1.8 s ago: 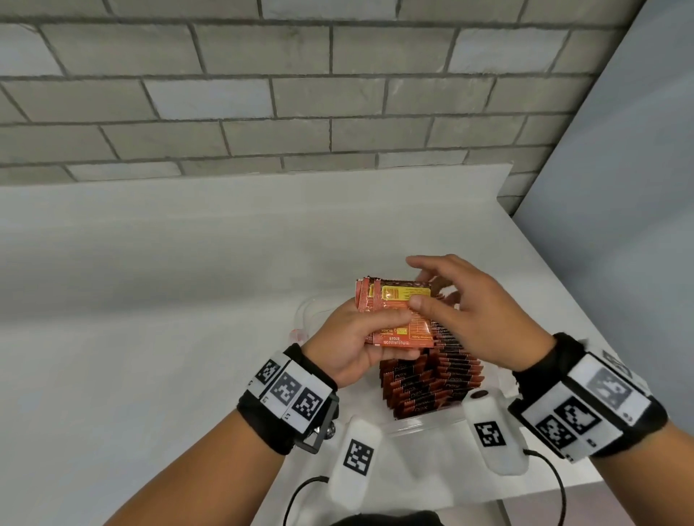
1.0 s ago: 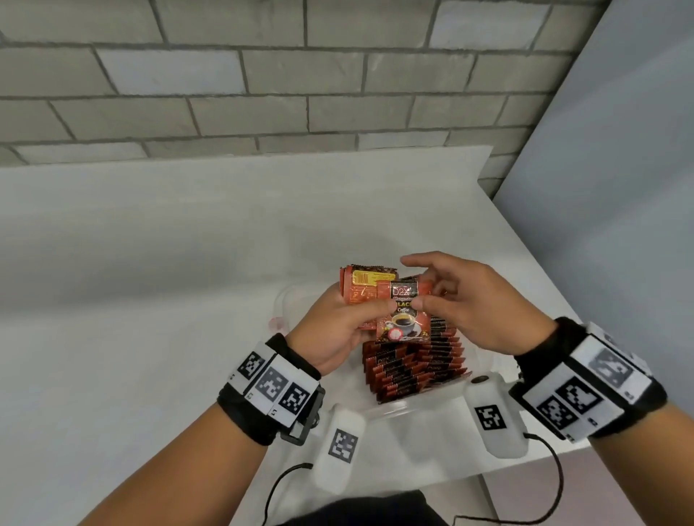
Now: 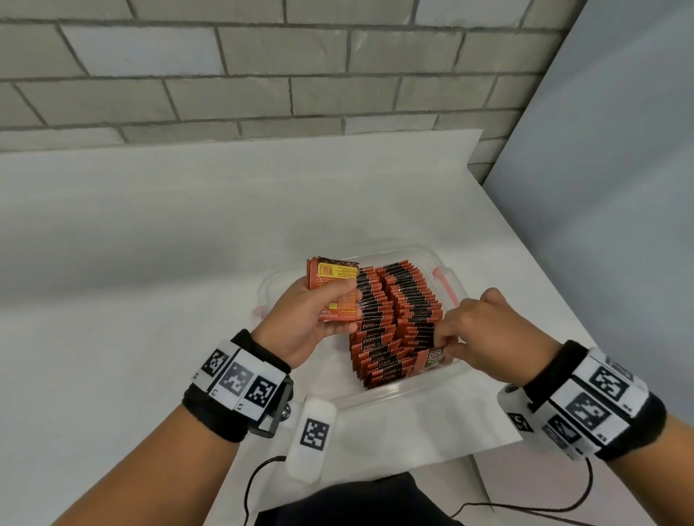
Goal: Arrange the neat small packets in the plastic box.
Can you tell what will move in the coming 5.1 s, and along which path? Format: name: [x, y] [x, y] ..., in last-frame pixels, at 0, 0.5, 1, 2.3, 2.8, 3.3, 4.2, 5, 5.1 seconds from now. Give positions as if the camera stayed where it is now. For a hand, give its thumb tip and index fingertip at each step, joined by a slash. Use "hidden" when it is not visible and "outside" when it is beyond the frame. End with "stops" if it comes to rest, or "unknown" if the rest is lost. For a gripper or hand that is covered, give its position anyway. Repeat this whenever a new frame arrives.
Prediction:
stack of orange coffee packets: [333, 289] [336, 292] [333, 289] [318, 264] [342, 270] [330, 288] [328, 286] [332, 288] [339, 291]
orange and black coffee packet: hidden hidden hidden [366, 275] [392, 305] [443, 348] [430, 365] hidden hidden
left hand: [354, 280]/[360, 275] [356, 283]/[361, 279] [347, 278]/[358, 279] [352, 263]/[357, 258] [372, 283]/[375, 266] [358, 288]/[361, 280] [352, 284]/[357, 278] [335, 274]/[351, 275] [343, 279]/[359, 275]
right hand: [436, 341]/[429, 345] [442, 335]/[440, 349] [437, 338]/[448, 346] [378, 289]/[379, 284] [397, 293]/[382, 275] [442, 335]/[428, 338] [434, 346]/[428, 356] [429, 358]/[433, 347] [409, 327]/[410, 313]

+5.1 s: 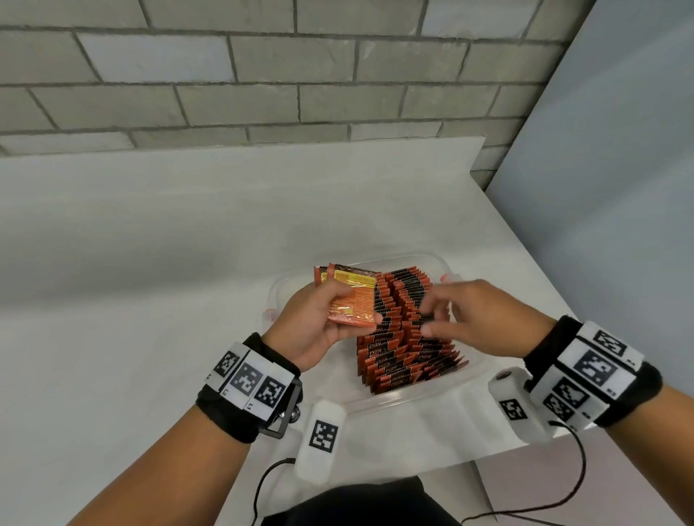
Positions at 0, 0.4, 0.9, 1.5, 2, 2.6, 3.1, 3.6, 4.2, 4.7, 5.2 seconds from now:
stack of orange coffee packets: [349, 295] [335, 291] [335, 278] [324, 293] [323, 297] [324, 302] [343, 306] [361, 302] [405, 341] [401, 371] [392, 379]
orange and black coffee packet: hidden [376, 272] [373, 305] [412, 363] [397, 380] [392, 386] hidden hidden hidden hidden hidden
left hand: [354, 283]/[369, 279] [353, 264]/[371, 276] [366, 288]/[371, 271] [344, 277]/[351, 274] [342, 282]/[350, 277] [342, 287]/[350, 285] [342, 282]/[363, 285] [354, 288]/[367, 282] [358, 282]/[355, 287] [372, 304]/[375, 314] [370, 310]/[371, 318]
right hand: [418, 331]/[419, 318] [393, 278]/[403, 278] [382, 283]/[370, 248] [416, 343]/[405, 349] [400, 370]/[393, 373] [401, 377]/[400, 375] [385, 322]/[384, 297] [382, 337]/[379, 319] [410, 332]/[404, 324] [402, 364]/[385, 353] [402, 366]/[390, 367]

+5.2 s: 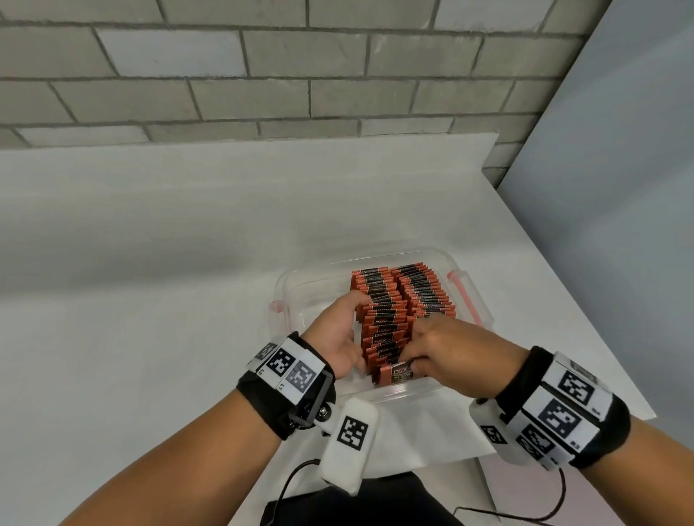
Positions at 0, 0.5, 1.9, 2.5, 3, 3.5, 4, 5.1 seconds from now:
left hand: [374, 304]/[375, 312] [375, 303]/[373, 311] [378, 304]/[380, 316] [381, 288]/[391, 312] [376, 288]/[393, 308] [375, 281]/[390, 297] [366, 269]/[375, 283] [367, 258]/[385, 275]
right hand: [405, 360]/[393, 361] [417, 355]/[410, 371] [406, 397]/[410, 389] [423, 282]/[438, 286] [431, 279]/[429, 291] [424, 270]/[418, 286] [427, 259]/[424, 282] [422, 247]/[415, 275]

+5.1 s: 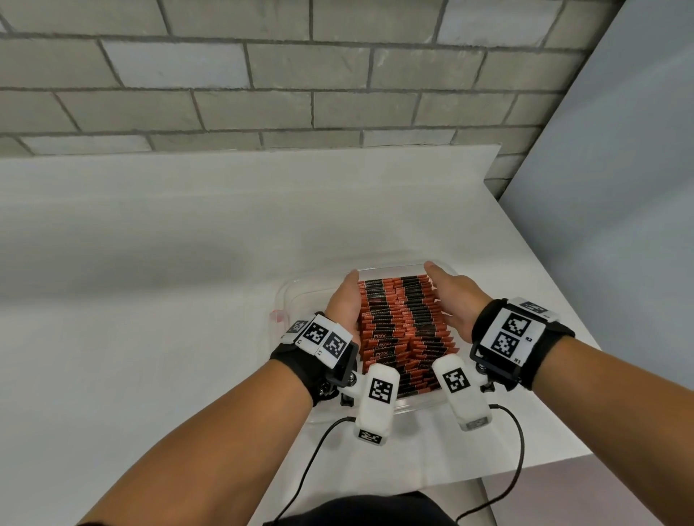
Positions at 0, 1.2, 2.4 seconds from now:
left hand: [367, 273]/[385, 291] [384, 309]/[390, 332] [379, 316]/[402, 337]
right hand: [422, 261]/[415, 289] [417, 296]/[411, 326] [416, 301]/[413, 329]

